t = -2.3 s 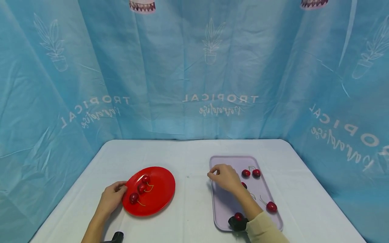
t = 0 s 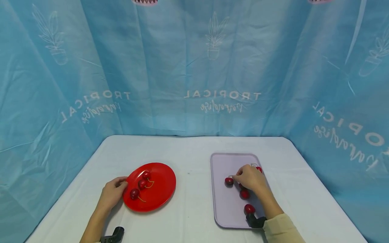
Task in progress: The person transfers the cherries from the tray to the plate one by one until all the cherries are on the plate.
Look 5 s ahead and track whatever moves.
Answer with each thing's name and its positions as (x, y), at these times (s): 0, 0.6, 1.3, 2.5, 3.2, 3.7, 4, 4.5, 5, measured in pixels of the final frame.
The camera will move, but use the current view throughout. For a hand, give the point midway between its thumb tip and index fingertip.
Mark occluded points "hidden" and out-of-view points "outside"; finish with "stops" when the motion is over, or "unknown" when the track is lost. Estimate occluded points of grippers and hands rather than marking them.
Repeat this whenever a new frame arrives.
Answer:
pair of cherries: (233, 182) (233, 185) (230, 182) (216, 177) (208, 176) (203, 175) (200, 176) (191, 178) (185, 177)
right hand: (237, 180) (237, 182) (232, 174) (217, 171) (209, 171) (204, 171) (200, 172) (192, 172) (185, 171)

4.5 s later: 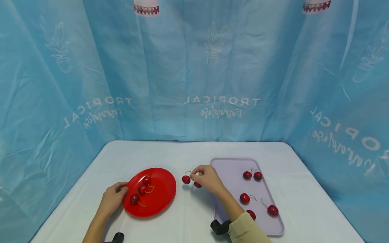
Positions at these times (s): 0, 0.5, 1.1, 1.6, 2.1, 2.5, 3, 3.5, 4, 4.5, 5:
pair of cherries: (191, 182) (186, 181) (182, 182) (175, 180) (169, 179) (166, 179) (163, 179) (159, 180) (157, 182) (160, 179) (161, 180)
right hand: (192, 176) (185, 175) (180, 176) (174, 174) (169, 173) (166, 172) (163, 172) (158, 173) (159, 175) (162, 171) (165, 173)

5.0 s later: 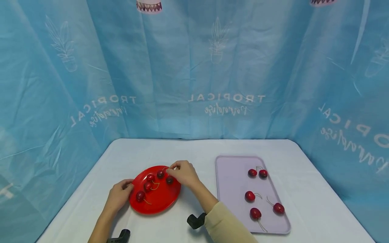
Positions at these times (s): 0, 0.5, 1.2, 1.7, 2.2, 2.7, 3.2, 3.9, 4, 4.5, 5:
right hand: (169, 171) (174, 173) (181, 173) (187, 174) (193, 174) (197, 174) (202, 174) (210, 174) (212, 174) (218, 173) (223, 173)

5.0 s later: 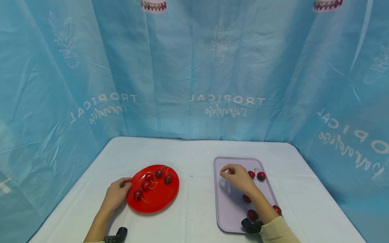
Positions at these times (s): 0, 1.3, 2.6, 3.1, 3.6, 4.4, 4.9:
right hand: (221, 174) (235, 177) (246, 186) (252, 189) (256, 194) (257, 199) (257, 198)

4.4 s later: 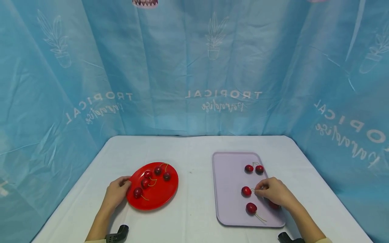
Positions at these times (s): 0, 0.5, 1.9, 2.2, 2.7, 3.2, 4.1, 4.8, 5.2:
single red cherry: (246, 192) (245, 193) (240, 180) (237, 180) (231, 182) (227, 184) (223, 183) (216, 181) (210, 181)
right hand: (256, 192) (255, 192) (250, 182) (247, 182) (241, 183) (238, 185) (233, 184) (226, 183) (220, 182)

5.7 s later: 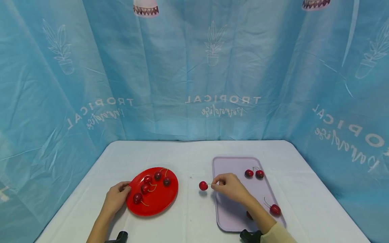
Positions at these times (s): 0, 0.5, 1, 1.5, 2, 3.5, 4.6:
single red cherry: (203, 186) (197, 186) (190, 187) (184, 188) (178, 188) (167, 187) (158, 187)
right hand: (213, 187) (207, 188) (200, 188) (193, 188) (187, 188) (174, 186) (168, 185)

